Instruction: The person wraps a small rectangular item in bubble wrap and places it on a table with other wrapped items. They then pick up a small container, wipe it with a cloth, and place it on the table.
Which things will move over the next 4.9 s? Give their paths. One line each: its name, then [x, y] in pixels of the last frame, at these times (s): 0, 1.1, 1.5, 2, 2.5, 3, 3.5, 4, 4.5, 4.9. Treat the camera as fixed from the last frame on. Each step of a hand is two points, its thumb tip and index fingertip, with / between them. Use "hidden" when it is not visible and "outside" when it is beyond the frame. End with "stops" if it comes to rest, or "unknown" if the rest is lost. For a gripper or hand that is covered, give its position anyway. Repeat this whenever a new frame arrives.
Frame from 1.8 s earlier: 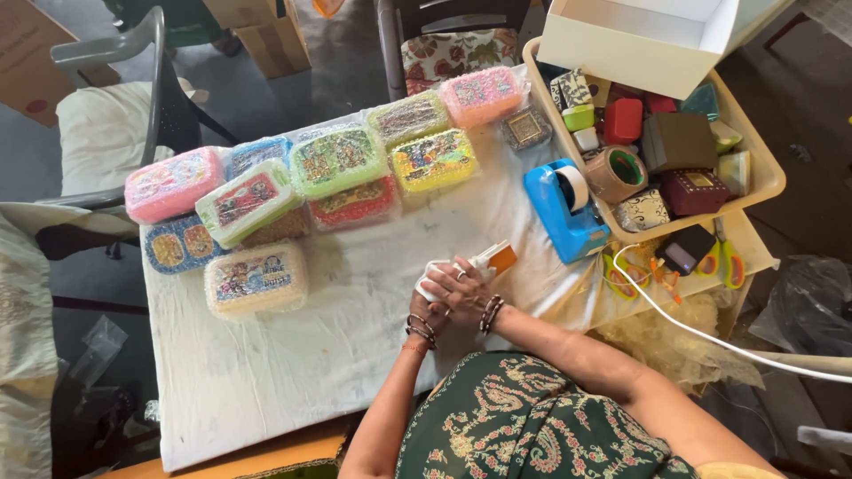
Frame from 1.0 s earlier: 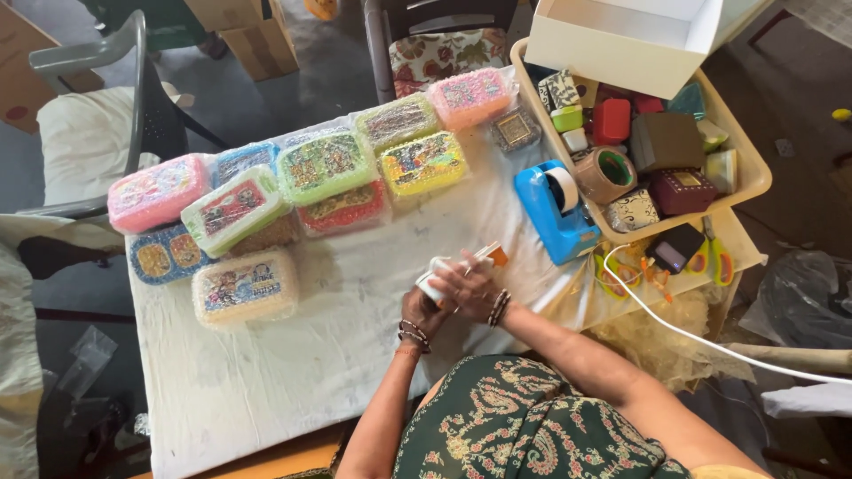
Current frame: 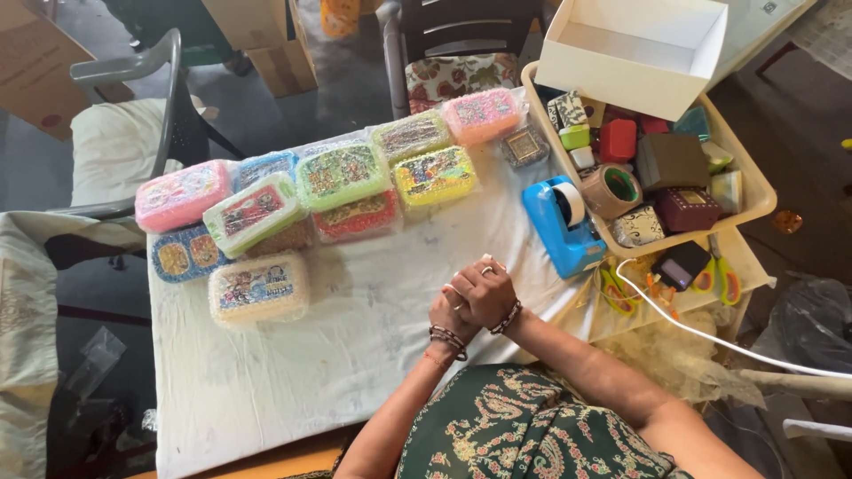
orange lunch box with white cartoon lid: [477, 285] [474, 290] [477, 291] [478, 291] [488, 284] [471, 283] [459, 287] [456, 291] [461, 288] [460, 260]
white wiping cloth: [482, 263] [476, 256] [480, 253] [480, 268] [454, 287] [493, 238] [452, 267] [454, 254] [481, 246] [506, 256]
left hand: [483, 303]/[469, 291] [486, 309]/[458, 278] [489, 310]/[461, 281] [487, 311]/[465, 293] [484, 313]/[462, 304] [467, 301]/[447, 284] [450, 301]/[434, 288] [450, 300]/[435, 287] [453, 300]/[437, 287] [459, 291]/[433, 264]
right hand: [451, 284]/[460, 282] [485, 237]/[477, 248] [494, 238]/[483, 251] [484, 262]/[484, 262] [466, 280]/[465, 280] [503, 233]/[502, 235] [456, 288]/[448, 268] [469, 263]/[461, 253] [485, 256]/[480, 244] [510, 258]/[511, 252]

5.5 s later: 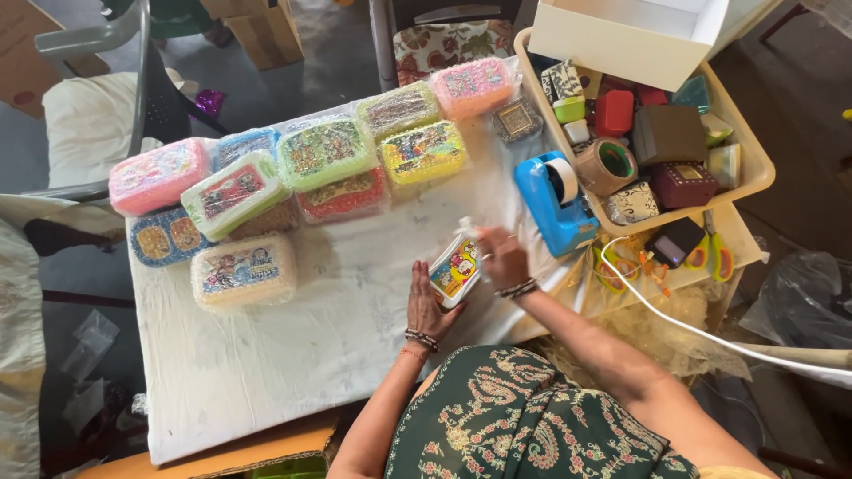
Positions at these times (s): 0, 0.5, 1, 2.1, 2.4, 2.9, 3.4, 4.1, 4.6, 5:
orange lunch box with white cartoon lid: [457, 269] [453, 270] [465, 265] [460, 272] [459, 275] [459, 274] [460, 268] [439, 274] [444, 272] [445, 284]
white wiping cloth: [470, 230] [464, 221] [490, 227] [473, 232] [445, 247] [456, 251] [478, 225] [418, 262] [442, 239] [454, 251]
left hand: [466, 304]/[422, 262] [463, 306]/[414, 261] [457, 295]/[427, 272] [460, 298]/[443, 276] [456, 300]/[444, 281] [460, 297]/[446, 275] [457, 296]/[438, 275] [454, 282]/[442, 279] [462, 287]/[441, 265] [460, 302]/[437, 273]
right hand: [479, 239]/[478, 234] [463, 251]/[455, 230] [497, 246]/[502, 234] [483, 228]/[484, 226] [461, 255]/[456, 248] [462, 251]/[463, 244] [493, 216]/[482, 222] [424, 256]/[429, 253] [455, 229]/[441, 234] [469, 246]/[459, 251]

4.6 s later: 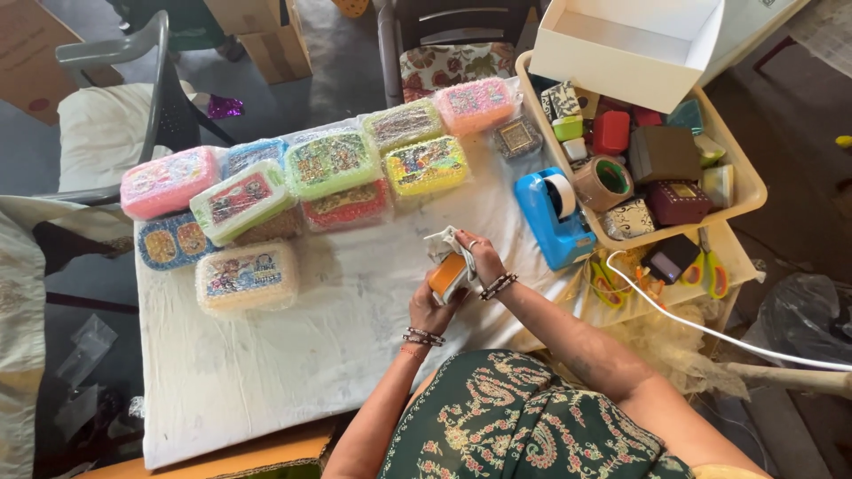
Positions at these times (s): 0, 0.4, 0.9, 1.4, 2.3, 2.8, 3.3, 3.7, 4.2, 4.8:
orange lunch box with white cartoon lid: [447, 275] [449, 288] [470, 273] [466, 278] [461, 279] [458, 278] [460, 277] [457, 270] [451, 277] [459, 270]
white wiping cloth: [446, 243] [458, 256] [430, 277] [499, 236] [479, 237] [463, 259] [478, 240] [442, 264] [444, 253] [464, 241]
left hand: [465, 291]/[444, 269] [463, 306]/[441, 277] [450, 301]/[437, 296] [458, 302]/[442, 286] [458, 301]/[442, 283] [456, 301]/[441, 280] [456, 301]/[439, 279] [456, 296]/[451, 291] [470, 292]/[448, 268] [473, 295]/[448, 265]
right hand: [459, 234]/[445, 239] [473, 251]/[462, 256] [440, 294]/[436, 277] [506, 234]/[504, 234] [485, 235]/[484, 234] [457, 268]/[456, 258] [487, 233]/[482, 236] [432, 289]/[435, 274] [446, 244]/[447, 248] [475, 230]/[465, 239]

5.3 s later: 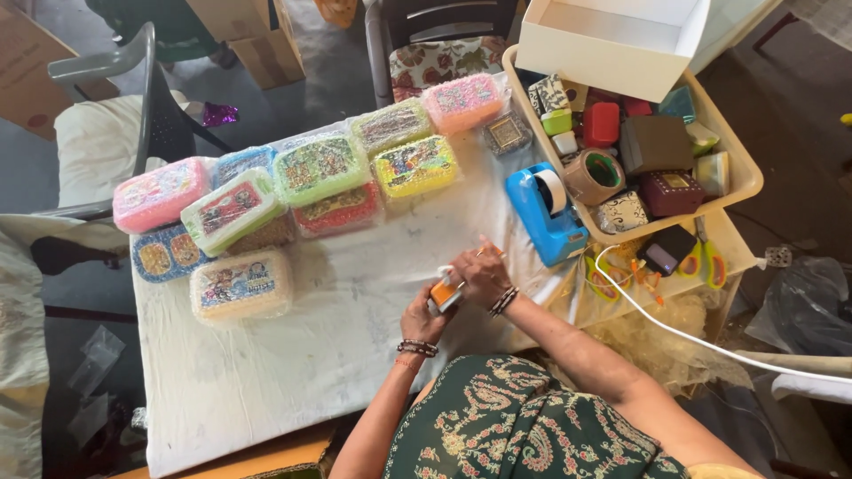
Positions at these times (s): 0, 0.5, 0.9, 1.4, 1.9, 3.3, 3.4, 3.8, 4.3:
white wiping cloth: [451, 271] [474, 230] [446, 247] [428, 275] [478, 236] [470, 255] stops
left hand: [458, 304]/[438, 284] [437, 289]/[430, 281] [427, 280]/[426, 281] [429, 286]/[425, 285] stops
right hand: [453, 268]/[454, 264] [479, 233]/[479, 228] [450, 275]/[437, 253] [450, 278]/[440, 266] [480, 250]/[479, 231] [473, 281]/[466, 254] stops

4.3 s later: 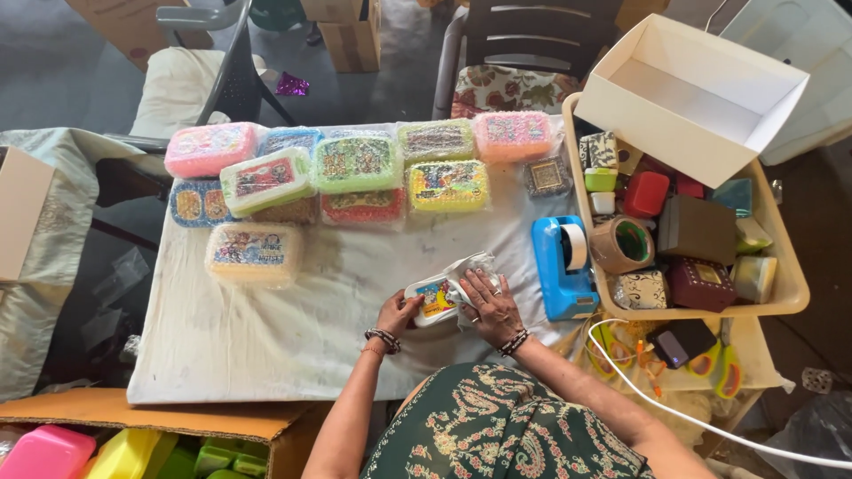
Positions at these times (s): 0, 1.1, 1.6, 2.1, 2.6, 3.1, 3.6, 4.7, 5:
orange lunch box with white cartoon lid: [443, 293] [456, 284] [454, 283] [449, 285] [448, 283] [446, 288] [447, 284] [420, 295] [430, 284]
white wiping cloth: [467, 278] [440, 270] [452, 266] [464, 251] [442, 263] [445, 276] [461, 260] [438, 269] [458, 245]
left hand: [421, 297]/[421, 297] [450, 316]/[431, 292] [439, 313]/[428, 290] [446, 311]/[426, 292] [458, 302]/[442, 289] [462, 302]/[439, 280] [456, 305]/[434, 265] [429, 306]/[401, 286] [407, 287]/[400, 285]
right hand: [465, 306]/[462, 279] [458, 278]/[450, 265] [453, 278]/[451, 271] [472, 250]/[470, 245] [451, 262]/[455, 259] [457, 252]/[453, 256] [478, 249]/[464, 249] [448, 264]/[443, 263] [461, 248]/[463, 242]

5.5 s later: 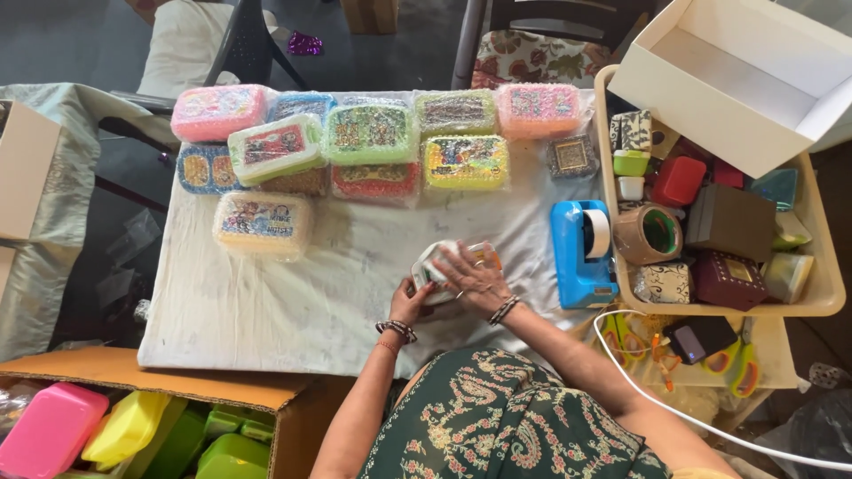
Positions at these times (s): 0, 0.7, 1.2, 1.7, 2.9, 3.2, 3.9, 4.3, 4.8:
orange lunch box with white cartoon lid: [455, 271] [458, 269] [454, 270] [451, 273] [474, 286] [481, 275] [468, 268] [453, 269] [450, 270]
white wiping cloth: [437, 261] [423, 264] [479, 237] [464, 237] [477, 261] [503, 239] [461, 250] [476, 224] [465, 224]
left hand: [429, 283]/[425, 280] [427, 286]/[423, 279] [433, 283]/[426, 281] [432, 285]/[426, 281] [479, 301]/[463, 274] [474, 300]/[453, 274] [459, 297]/[443, 268] [436, 279]/[429, 268] [433, 278]/[430, 270]
right hand: [447, 281]/[434, 255] [437, 298]/[421, 264] [481, 247]/[479, 228] [468, 257]/[466, 235] [489, 267]/[485, 255] [515, 237]/[508, 236] [470, 260]/[467, 247] [482, 238]/[482, 222] [468, 245]/[464, 221]

